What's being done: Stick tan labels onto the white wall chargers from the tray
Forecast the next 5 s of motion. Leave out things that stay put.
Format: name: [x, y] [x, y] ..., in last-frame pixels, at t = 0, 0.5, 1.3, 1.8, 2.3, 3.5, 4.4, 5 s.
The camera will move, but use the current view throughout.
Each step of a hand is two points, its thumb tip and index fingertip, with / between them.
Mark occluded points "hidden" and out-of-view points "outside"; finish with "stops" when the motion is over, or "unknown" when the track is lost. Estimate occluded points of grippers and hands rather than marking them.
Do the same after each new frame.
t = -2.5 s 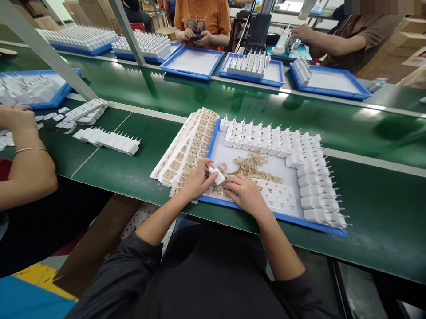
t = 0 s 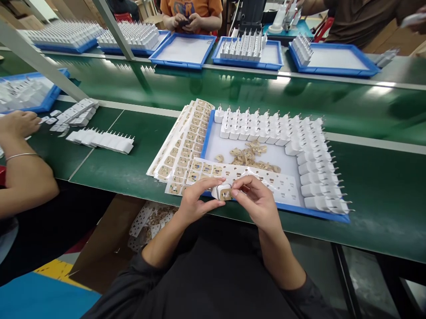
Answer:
white wall charger: [222, 191] [221, 193] [222, 194] [224, 192] [227, 192] [164, 152] [134, 147] [134, 147]
tan label: [226, 194] [224, 194] [223, 196] [225, 195] [227, 194] [255, 152] hidden hidden
left hand: [224, 205]/[223, 183] [226, 205]/[224, 184] [227, 207]/[220, 189] [228, 203]/[221, 192] [226, 202]/[223, 191] [168, 161]/[159, 147] [203, 162]/[206, 155] [216, 166]/[218, 157]
right hand: [233, 189]/[234, 191] [227, 188]/[232, 190] [226, 192]/[222, 186] [228, 188]/[223, 184] [222, 198]/[223, 187] [261, 158]/[259, 151] [223, 166]/[217, 163] [217, 168]/[214, 171]

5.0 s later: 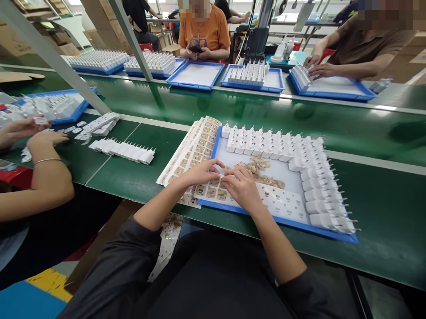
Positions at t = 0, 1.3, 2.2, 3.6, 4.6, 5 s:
tan label: hidden hidden hidden [227, 186] [236, 179] [236, 178]
left hand: [222, 178]/[224, 169] [223, 184]/[228, 172] [226, 186]/[229, 175] [227, 189]/[230, 174] [232, 184]/[233, 181] [232, 180]/[232, 176]
right hand: [223, 181]/[221, 183] [225, 185]/[228, 185] [226, 184]/[229, 186] [228, 187]/[227, 182] [237, 181]/[239, 177] [243, 178]/[241, 178]

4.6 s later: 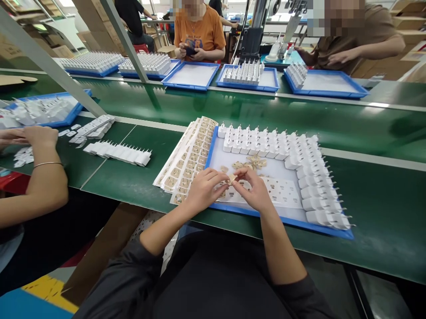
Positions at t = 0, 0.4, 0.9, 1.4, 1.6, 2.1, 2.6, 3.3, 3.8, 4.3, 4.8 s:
white wall charger: [222, 131] [222, 131] [226, 131] [211, 171] [219, 188] [223, 193] [226, 201] [227, 201] [225, 201] [220, 199] [224, 200]
tan label: [232, 179] [232, 177] [237, 174] [233, 184] [226, 206] [228, 221] [228, 204] [226, 203] [225, 201] [220, 201] [222, 204]
left hand: [228, 184]/[229, 181] [228, 180]/[228, 176] [222, 135]/[229, 124] [210, 174]/[208, 161] [212, 185]/[217, 182] [226, 203]/[223, 184] [227, 209]/[229, 190] [226, 208]/[230, 191] [224, 207]/[227, 191] [222, 206]/[216, 193] [224, 204]/[220, 198]
right hand: [233, 181]/[234, 176] [239, 177]/[237, 178] [242, 175]/[238, 174] [242, 182]/[238, 182] [238, 195]/[233, 198] [237, 210]/[233, 212] [235, 201]/[234, 201] [232, 200]/[232, 200] [227, 198]/[230, 196] [227, 198]/[221, 190] [225, 198]/[223, 195]

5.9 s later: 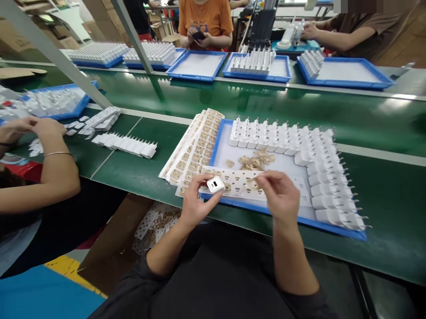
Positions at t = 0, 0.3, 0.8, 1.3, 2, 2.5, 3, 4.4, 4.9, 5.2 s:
white wall charger: [215, 184] [170, 156] [157, 153] stops
white wall charger: [234, 139] [234, 139] [234, 139] [234, 139] [234, 139] [237, 140] [233, 142] [229, 188] [235, 194] [236, 194]
tan label: [255, 182] [262, 161] hidden hidden hidden hidden hidden hidden hidden hidden
tan label: hidden hidden hidden hidden [226, 178] [240, 183] [240, 182] [243, 215] [241, 196] [239, 196]
left hand: [219, 191]/[212, 177] [173, 161]/[168, 154] [178, 156]/[175, 153] [216, 171]/[217, 166] [213, 169]/[212, 164] [234, 146]/[238, 132] [227, 146]/[232, 140] [233, 199]/[231, 178] [233, 203]/[235, 185] [233, 203]/[236, 185]
right hand: [260, 179]/[260, 176] [266, 166]/[264, 161] [241, 172]/[235, 170] [225, 172]/[220, 171] [229, 183]/[228, 186] [248, 182]/[246, 183] [248, 182]/[246, 184] [249, 202]/[249, 202] [249, 188]/[250, 189] [248, 188]/[249, 190]

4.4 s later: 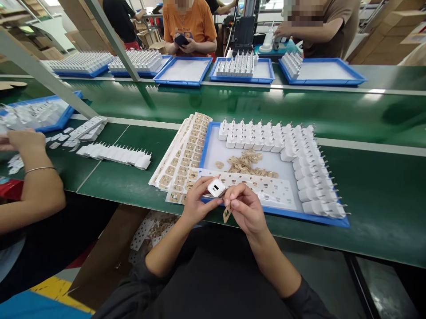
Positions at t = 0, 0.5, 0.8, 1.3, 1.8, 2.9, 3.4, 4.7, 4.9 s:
white wall charger: [216, 188] [221, 194] [222, 194] [223, 194] [221, 193] [219, 189] [222, 192] stops
tan label: [227, 214] [226, 195] [224, 195] [223, 195] [222, 194] [231, 193] [224, 193] stops
left hand: [221, 199]/[218, 178] [220, 203]/[220, 185] [221, 203]/[222, 185] [221, 203]/[222, 185] [221, 202]/[222, 186] [220, 198]/[218, 182] [222, 202]/[220, 184] [223, 199]/[221, 183] [225, 201]/[224, 185]
right hand: [232, 200]/[233, 200] [233, 186]/[234, 187] [232, 187]/[233, 188] [231, 188]/[232, 188] [226, 189]/[230, 186] [236, 193]/[241, 190] [230, 187]/[235, 183] [227, 198]/[232, 198] [227, 200]/[235, 203]

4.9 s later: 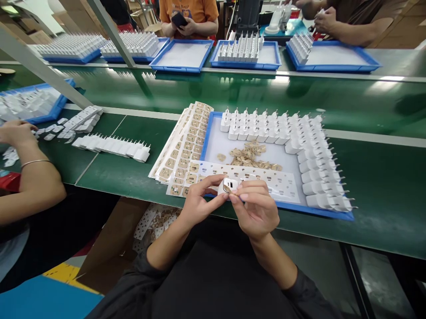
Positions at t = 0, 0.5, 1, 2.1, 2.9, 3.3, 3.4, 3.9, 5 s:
white wall charger: [228, 186] [225, 187] [223, 188] [227, 186] [221, 185] [222, 186] [221, 188] [223, 186] [217, 183]
tan label: [227, 188] [229, 187] [228, 188] [229, 185] [224, 187] [228, 186] [224, 192] [223, 187] [222, 201]
left hand: [228, 194]/[227, 178] [225, 196]/[223, 178] [225, 197]/[225, 179] [226, 196]/[226, 179] [222, 195]/[214, 183] [226, 195]/[220, 189] [225, 194]/[219, 189] [223, 195]/[212, 186] [216, 192]/[209, 178]
right hand: [231, 194]/[239, 197] [238, 181]/[244, 174] [234, 183]/[242, 174] [227, 184]/[234, 171] [222, 193]/[219, 173] [221, 186]/[222, 181] [225, 181]/[221, 180] [216, 194]/[217, 175] [229, 197]/[229, 199]

